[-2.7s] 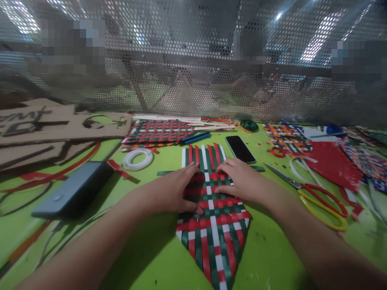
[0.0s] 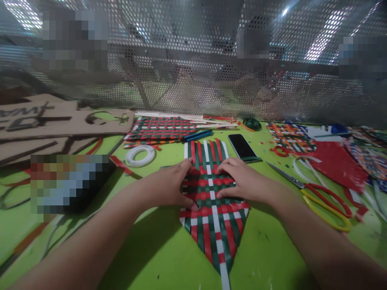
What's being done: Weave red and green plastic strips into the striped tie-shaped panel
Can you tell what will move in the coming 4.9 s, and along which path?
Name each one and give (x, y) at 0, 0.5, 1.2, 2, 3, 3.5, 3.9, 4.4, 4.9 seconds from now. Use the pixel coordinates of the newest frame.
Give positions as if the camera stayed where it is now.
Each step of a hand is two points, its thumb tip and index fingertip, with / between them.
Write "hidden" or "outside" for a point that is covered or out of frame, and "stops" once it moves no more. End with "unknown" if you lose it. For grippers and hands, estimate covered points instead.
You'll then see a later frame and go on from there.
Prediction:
left hand: (198, 210)/(194, 169) (197, 210)/(193, 164) (200, 209)/(193, 169) (199, 208)/(192, 169) (198, 193)/(189, 169) (202, 196)/(191, 169) stops
right hand: (217, 197)/(216, 175) (217, 197)/(217, 175) (218, 196)/(217, 175) (217, 196)/(212, 171) (224, 172)/(222, 162) (222, 176)/(218, 164) (217, 179)/(214, 166) stops

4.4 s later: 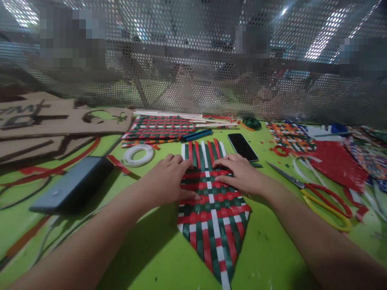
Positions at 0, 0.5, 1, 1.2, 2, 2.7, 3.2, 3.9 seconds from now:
left hand: (201, 196)/(193, 169) (201, 197)/(192, 169) (194, 210)/(185, 177) (193, 209)/(185, 176) (197, 196)/(185, 173) (172, 138)/(168, 137) (206, 170)/(200, 155) (219, 191)/(208, 161)
right hand: (216, 178)/(213, 167) (217, 180)/(214, 168) (224, 185)/(226, 174) (224, 184)/(226, 174) (224, 181)/(225, 173) (246, 144)/(243, 145) (238, 165)/(239, 162) (234, 150)/(231, 152)

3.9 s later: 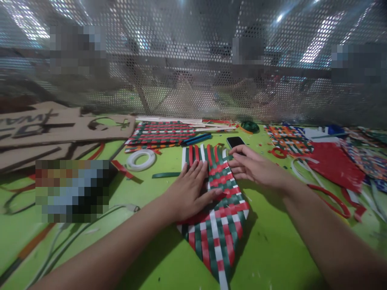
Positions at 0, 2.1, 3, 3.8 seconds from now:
red, green and white woven tie-shaped panel: (214, 204) (204, 204) (208, 200) (208, 200)
right hand: (232, 153)/(229, 155) (195, 206)/(191, 170) (200, 193)/(198, 174) (210, 182)/(210, 166)

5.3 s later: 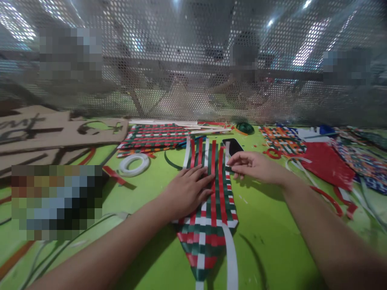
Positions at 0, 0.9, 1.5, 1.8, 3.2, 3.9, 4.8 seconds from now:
right hand: (232, 169)/(229, 167) (226, 169)/(224, 172) (224, 171)/(221, 157) (229, 166)/(222, 158) (227, 171)/(228, 173) (227, 171)/(228, 173) (227, 173)/(234, 175)

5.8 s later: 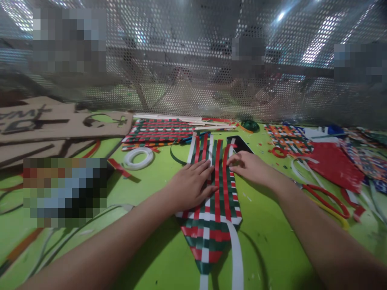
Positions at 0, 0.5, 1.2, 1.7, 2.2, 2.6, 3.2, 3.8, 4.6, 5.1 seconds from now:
left hand: (218, 188)/(215, 169) (217, 188)/(214, 169) (200, 164)/(202, 160) (190, 156)/(189, 158) (186, 162)/(183, 165) (191, 163)/(185, 164) (190, 164)/(191, 164) (193, 163)/(193, 160) (194, 163)/(194, 161) (194, 162)/(188, 164)
right hand: (231, 169)/(231, 169) (231, 168)/(225, 168) (222, 175)/(219, 168) stops

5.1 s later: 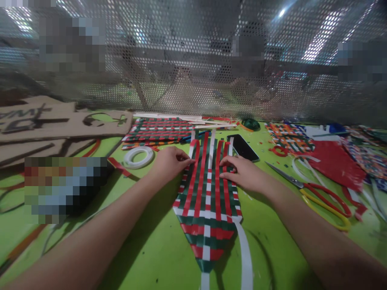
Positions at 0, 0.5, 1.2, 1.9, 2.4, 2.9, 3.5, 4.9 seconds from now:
left hand: (194, 160)/(188, 163) (191, 159)/(189, 156) (191, 162)/(191, 163) (183, 165)/(191, 167) (182, 170)/(195, 169) (183, 175)/(194, 172) (180, 169)/(194, 163) (184, 168)/(191, 168)

